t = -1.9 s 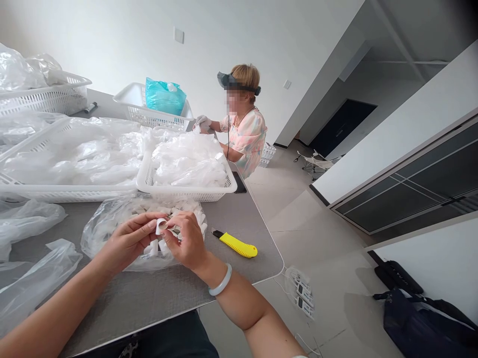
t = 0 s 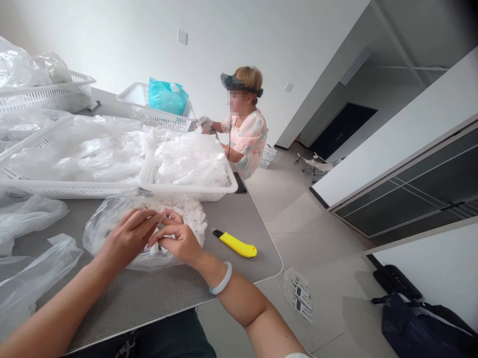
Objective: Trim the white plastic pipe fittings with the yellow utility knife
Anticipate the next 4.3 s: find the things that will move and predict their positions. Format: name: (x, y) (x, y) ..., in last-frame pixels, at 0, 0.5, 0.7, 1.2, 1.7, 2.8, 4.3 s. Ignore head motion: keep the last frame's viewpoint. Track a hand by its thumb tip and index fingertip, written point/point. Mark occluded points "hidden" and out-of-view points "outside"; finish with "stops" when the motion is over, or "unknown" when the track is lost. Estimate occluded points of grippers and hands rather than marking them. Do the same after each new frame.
yellow utility knife: (236, 244) (236, 244) (236, 244) (228, 241) (209, 218) (186, 227) (188, 226)
left hand: (155, 221)/(165, 220) (156, 216)/(160, 204) (160, 221)/(163, 208) (154, 220)/(155, 208) (153, 221)/(154, 208) (158, 232)/(155, 215) (161, 229)/(165, 215)
right hand: (156, 237)/(148, 248) (163, 223)/(163, 212) (162, 221)/(163, 213) (223, 238)/(220, 230) (208, 217)/(201, 216) (152, 229)/(168, 227) (159, 224)/(171, 231)

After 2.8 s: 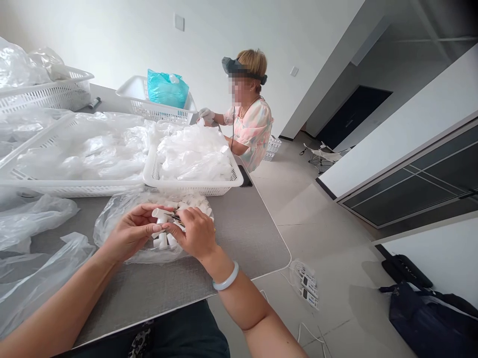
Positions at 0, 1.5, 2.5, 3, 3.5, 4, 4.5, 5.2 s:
yellow utility knife: (193, 223) (194, 221) (195, 224) (189, 227) (194, 253) (191, 259) (187, 263) (184, 262)
left hand: (164, 228)/(161, 211) (167, 225)/(171, 211) (163, 219)/(169, 210) (164, 221)/(170, 212) (163, 220)/(170, 214) (165, 219)/(172, 212) (163, 219)/(168, 213) (163, 218)/(165, 212)
right hand: (159, 225)/(175, 222) (165, 220)/(178, 226) (168, 219)/(180, 226) (165, 223)/(181, 230) (160, 226)/(173, 238) (158, 223)/(169, 239) (156, 218)/(165, 240) (160, 215)/(165, 234)

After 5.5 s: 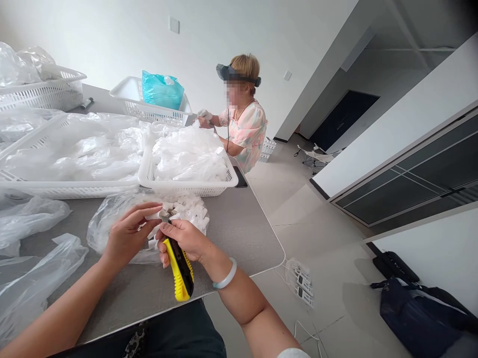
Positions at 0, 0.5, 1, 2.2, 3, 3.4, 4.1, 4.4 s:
yellow utility knife: (178, 265) (183, 258) (183, 259) (181, 265) (183, 266) (186, 265) (189, 260) (199, 218)
left hand: (157, 217)/(163, 211) (161, 218)/(160, 211) (156, 214)/(163, 209) (155, 215)/(157, 201) (157, 215)/(159, 204) (157, 215)/(160, 209) (154, 214)/(154, 204) (155, 214)/(159, 205)
right hand: (152, 218)/(157, 238) (165, 208)/(166, 228) (159, 214)/(161, 235) (155, 217)/(159, 239) (159, 221)/(159, 238) (161, 221)/(162, 235) (174, 214)/(170, 226) (186, 208)/(182, 207)

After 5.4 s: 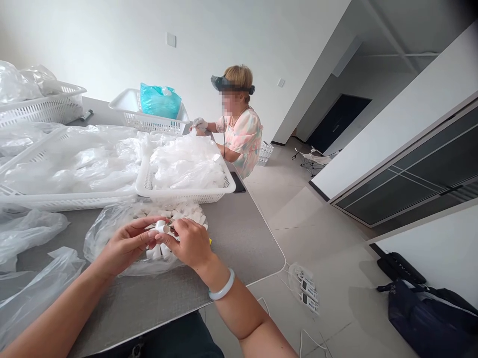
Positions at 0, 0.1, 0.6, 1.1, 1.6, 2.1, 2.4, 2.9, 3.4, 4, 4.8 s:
yellow utility knife: (191, 235) (191, 235) (190, 235) (190, 236) (190, 235) (190, 248) (186, 272) (187, 275) (190, 270) (189, 271) (192, 231)
left hand: (157, 231)/(164, 219) (156, 231)/(163, 220) (156, 229)/(165, 219) (157, 231)/(158, 218) (157, 232)/(156, 221) (156, 230)/(155, 219) (150, 226)/(154, 224) (151, 227)/(154, 226) (156, 227)/(161, 220) (157, 227)/(162, 220) (147, 216)/(158, 221)
right hand: (152, 236)/(172, 236) (150, 237)/(172, 236) (150, 237)/(171, 239) (158, 233)/(173, 239) (155, 236)/(172, 236) (173, 226)/(176, 237) (158, 234)/(165, 246) (161, 234)/(163, 246) (164, 233)/(167, 238) (168, 229)/(169, 235) (175, 218)/(182, 230)

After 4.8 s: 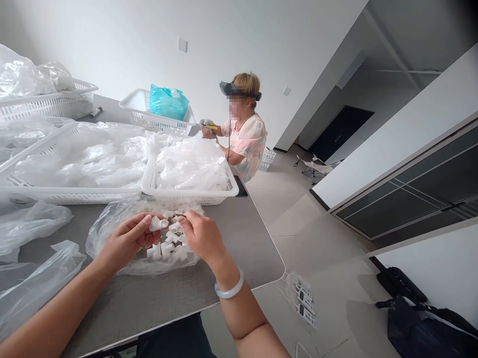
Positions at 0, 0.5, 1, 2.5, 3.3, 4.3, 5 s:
yellow utility knife: (194, 231) (188, 247) (185, 268) (187, 243) (186, 247) (184, 243) (188, 262)
left hand: (151, 213)/(161, 219) (153, 218)/(160, 219) (152, 223)/(159, 219) (156, 220)/(162, 218) (162, 231)/(167, 221) (167, 238)/(169, 223) (163, 232)/(168, 215)
right hand: (178, 217)/(184, 229) (168, 227)/(179, 240) (160, 218)/(165, 240) (163, 227)/(169, 227) (165, 226)/(169, 221) (160, 230)/(164, 221) (161, 229)/(171, 238)

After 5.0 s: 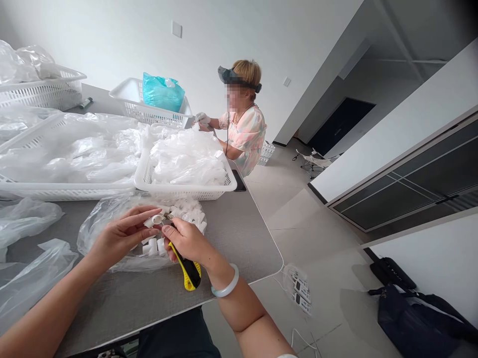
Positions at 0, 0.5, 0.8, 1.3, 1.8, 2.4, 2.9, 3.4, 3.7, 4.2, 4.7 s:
yellow utility knife: (184, 260) (181, 268) (179, 273) (184, 270) (194, 230) (191, 231) (191, 230) (191, 229) (191, 229) (193, 230) (190, 233)
left hand: (158, 230)/(163, 212) (157, 227)/(163, 213) (154, 224)/(160, 215) (155, 223)/(158, 213) (153, 223)/(164, 219) (153, 224)/(165, 220) (153, 225)/(164, 222) (153, 224)/(163, 224) (153, 224)/(162, 225) (155, 227)/(164, 217) (155, 228)/(168, 221)
right hand: (156, 226)/(167, 236) (151, 223)/(162, 240) (151, 223)/(158, 240) (163, 224)/(162, 234) (165, 223)/(172, 229) (154, 230)/(172, 232) (151, 233)/(172, 234) (149, 234)/(170, 239) (149, 234)/(170, 238) (156, 226)/(173, 233) (165, 225)/(173, 236)

